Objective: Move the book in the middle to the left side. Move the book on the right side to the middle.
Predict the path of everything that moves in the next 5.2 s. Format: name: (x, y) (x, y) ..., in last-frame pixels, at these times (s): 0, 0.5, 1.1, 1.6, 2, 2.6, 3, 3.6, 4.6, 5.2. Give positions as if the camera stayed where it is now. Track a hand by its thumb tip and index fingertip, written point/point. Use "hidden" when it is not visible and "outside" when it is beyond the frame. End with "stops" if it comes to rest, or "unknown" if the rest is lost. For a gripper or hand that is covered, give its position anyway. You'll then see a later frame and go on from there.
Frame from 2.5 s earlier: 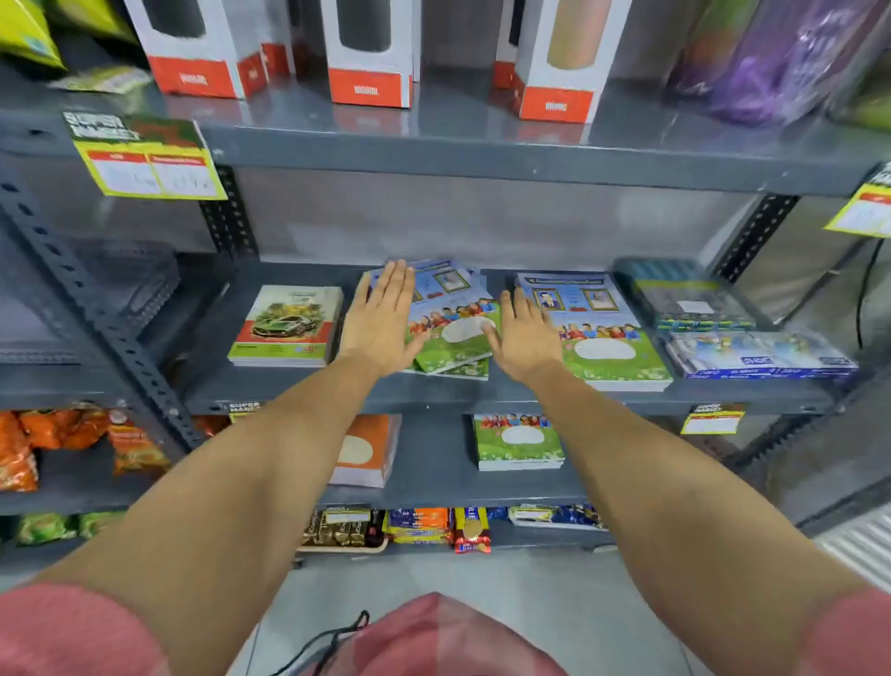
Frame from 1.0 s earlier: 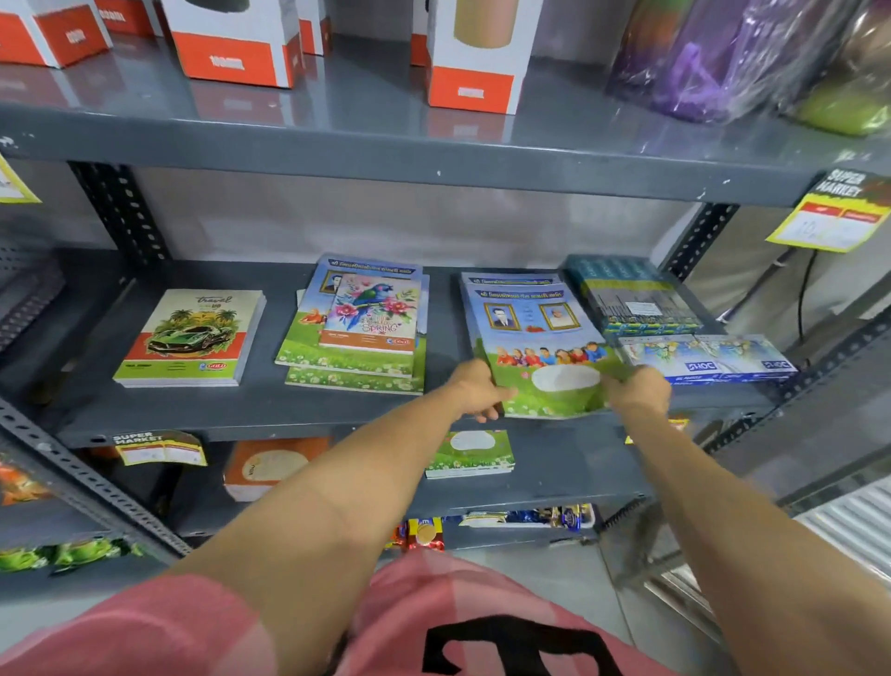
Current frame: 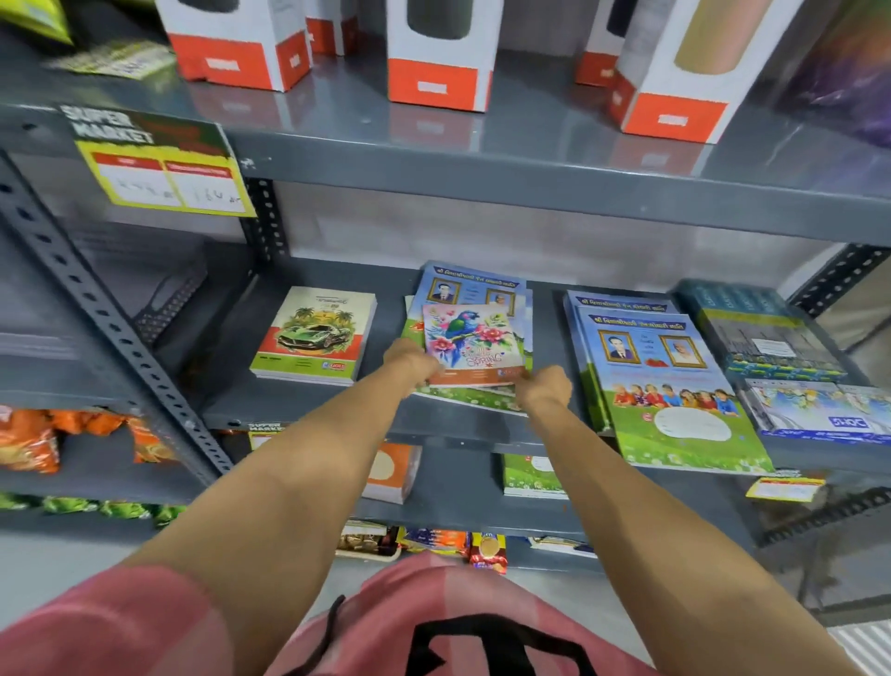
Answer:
small notebook with parrot cover: (473, 344) (300, 341) (290, 344) stops
large blue and green notebook: (471, 295) (471, 295) (465, 325) (591, 308) (635, 361) (645, 369) stops
small notebook with green car cover: hidden hidden hidden (449, 328) (451, 334) (452, 339) (427, 323) (388, 290) (309, 341) (309, 341)
large blue and green notebook: (494, 323) (494, 323) (494, 323) (494, 323) (494, 323) (494, 323) (494, 323) (494, 323) (471, 342) (497, 290)
left hand: (441, 365)/(427, 362) (261, 361)/(256, 364) (422, 369)/(404, 361) (549, 349)/(534, 339) (534, 361)/(517, 361) (423, 369)/(408, 374) (398, 345)/(392, 341) (338, 308)/(339, 314) (429, 370)/(413, 376) (457, 319)/(461, 315)
right hand: (515, 368)/(518, 383) (346, 375)/(350, 392) (484, 374)/(515, 380) (662, 351)/(664, 365) (655, 391)/(685, 377) (481, 367)/(493, 383) (457, 338)/(457, 346) (425, 316)/(422, 312) (510, 392)/(533, 398) (558, 327)/(589, 331)

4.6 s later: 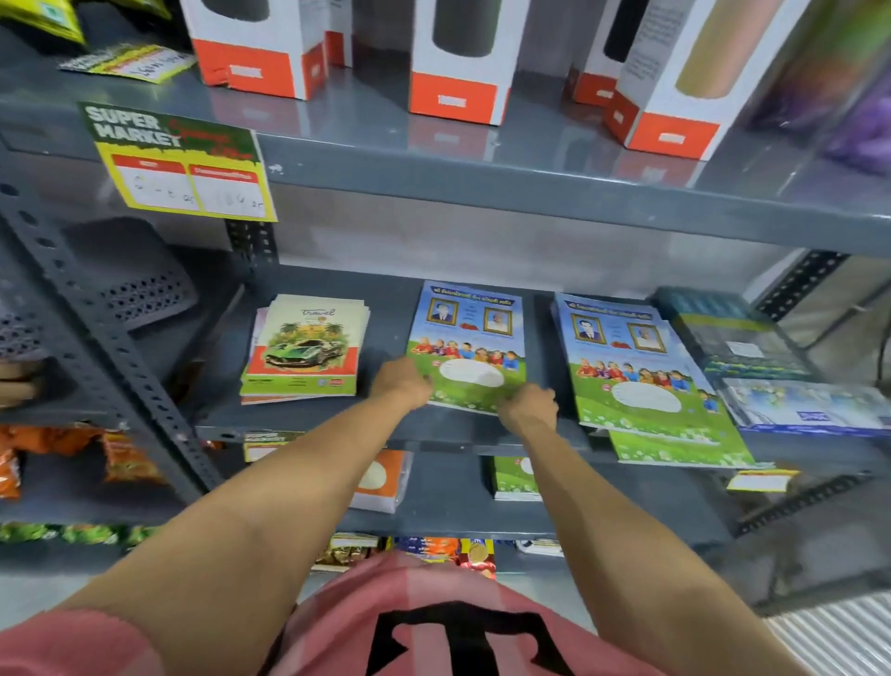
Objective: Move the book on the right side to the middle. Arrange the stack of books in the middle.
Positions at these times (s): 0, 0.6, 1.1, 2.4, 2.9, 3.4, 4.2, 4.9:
large blue and green notebook: (469, 347) (496, 296) (644, 372) (671, 366) (665, 370) (668, 373) (673, 376) (694, 387)
stack of large blue and green notebooks: hidden hidden hidden (666, 432) (668, 436) (660, 436) (670, 437) (699, 445)
left hand: (428, 375)/(411, 382) (457, 324)/(461, 320) (598, 403)/(562, 381) (637, 340)/(600, 359) (654, 456)/(607, 353) (631, 443)/(609, 374) (646, 444)/(600, 396) (685, 459)/(653, 387)
right hand: (507, 396)/(528, 401) (555, 331)/(582, 335) (704, 412)/(744, 421) (699, 380)/(660, 413) (684, 461)/(720, 370) (687, 450)/(722, 379) (693, 456)/(710, 403) (719, 380)/(725, 371)

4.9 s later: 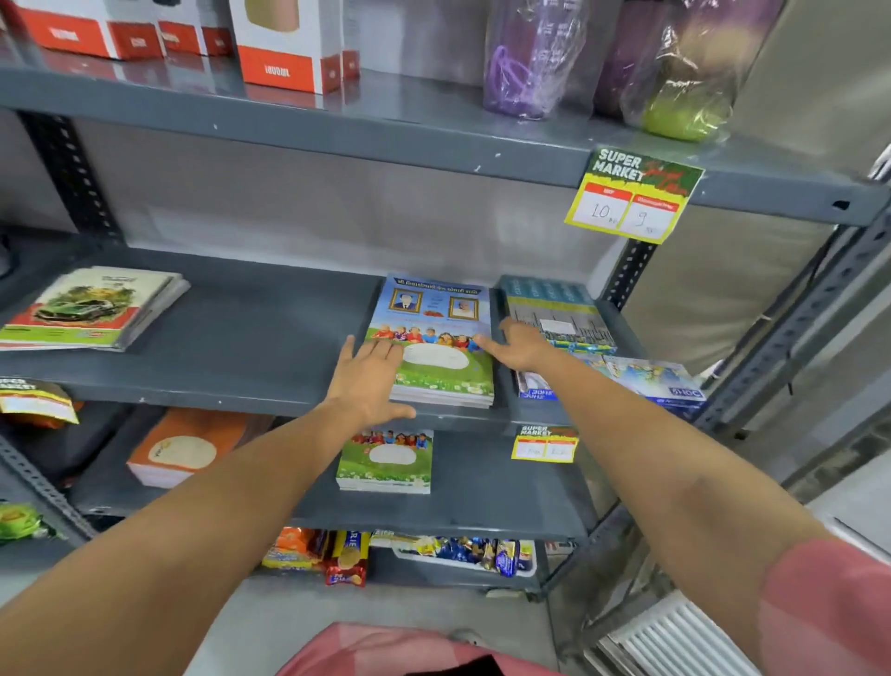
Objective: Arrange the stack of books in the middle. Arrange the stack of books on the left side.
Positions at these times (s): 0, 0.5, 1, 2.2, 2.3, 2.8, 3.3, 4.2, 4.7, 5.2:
small notebook with green car cover: (84, 307) (84, 307) (84, 307) (84, 307) (84, 307) (84, 307) (84, 307) (92, 304) (92, 296) (106, 299)
stack of small notebooks with car cover: (157, 307) (157, 307) (157, 307) (157, 307) (157, 307) (157, 307) (157, 307) (107, 336) (84, 343) (103, 345)
left hand: (420, 410)/(402, 341) (459, 406)/(443, 332) (460, 403)/(445, 316) (402, 402)/(364, 358) (401, 401)/(365, 357) (386, 311)/(385, 339) (161, 373)/(158, 363) (56, 365)/(16, 287) (45, 349)/(40, 299) (69, 350)/(54, 262)
right hand: (475, 338)/(504, 337) (452, 299)/(474, 285) (433, 275)/(452, 298) (453, 404)/(498, 331) (453, 404)/(500, 331) (490, 335)/(493, 359) (325, 351)/(362, 355) (78, 353)/(170, 291) (77, 352)/(142, 283) (95, 239)/(142, 279)

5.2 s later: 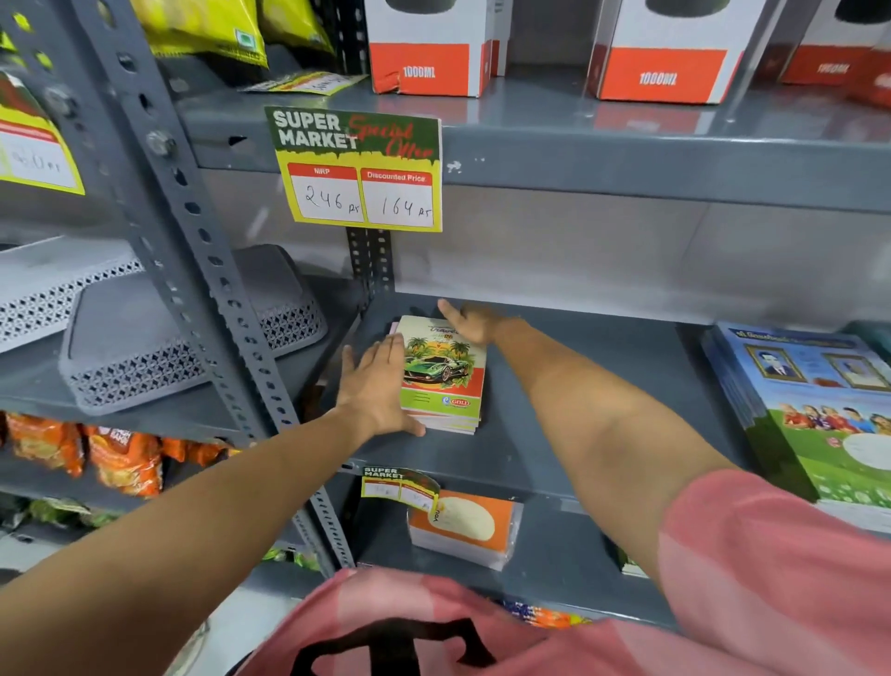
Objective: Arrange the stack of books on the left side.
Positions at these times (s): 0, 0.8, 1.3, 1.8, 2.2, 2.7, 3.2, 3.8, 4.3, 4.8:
small notebook with green car cover: (440, 368) (431, 369) (432, 369) (429, 370) (429, 371) (492, 378) (545, 383) (553, 385) stops
large blue and green notebook: (828, 415) (828, 415) (828, 415) (828, 415) (828, 415) (828, 415) (828, 415) (840, 424) (832, 421) (727, 402)
stack of small notebooks with car cover: (440, 421) (422, 421) (423, 421) (422, 423) (420, 422) (482, 431) (540, 438) (548, 437) stops
stack of large blue and green notebooks: (849, 513) (849, 513) (849, 513) (849, 513) (849, 513) (849, 513) (849, 513) (859, 518) (843, 516) (723, 492)
left hand: (427, 433)/(399, 330) (419, 342)/(398, 361) (388, 333)/(394, 358) (378, 343)/(391, 371) (384, 374)/(387, 369) (449, 383)/(456, 384) (501, 380)/(501, 384) (838, 433)/(790, 431) (780, 433)/(790, 444) (671, 413)/(681, 428)
right hand: (438, 303)/(459, 341) (511, 344)/(500, 363) (494, 350)/(458, 367) (491, 361)/(468, 380) (472, 389)/(471, 389) (545, 400)/(538, 401) (596, 390)/(587, 407) outside outside (828, 428)/(822, 447)

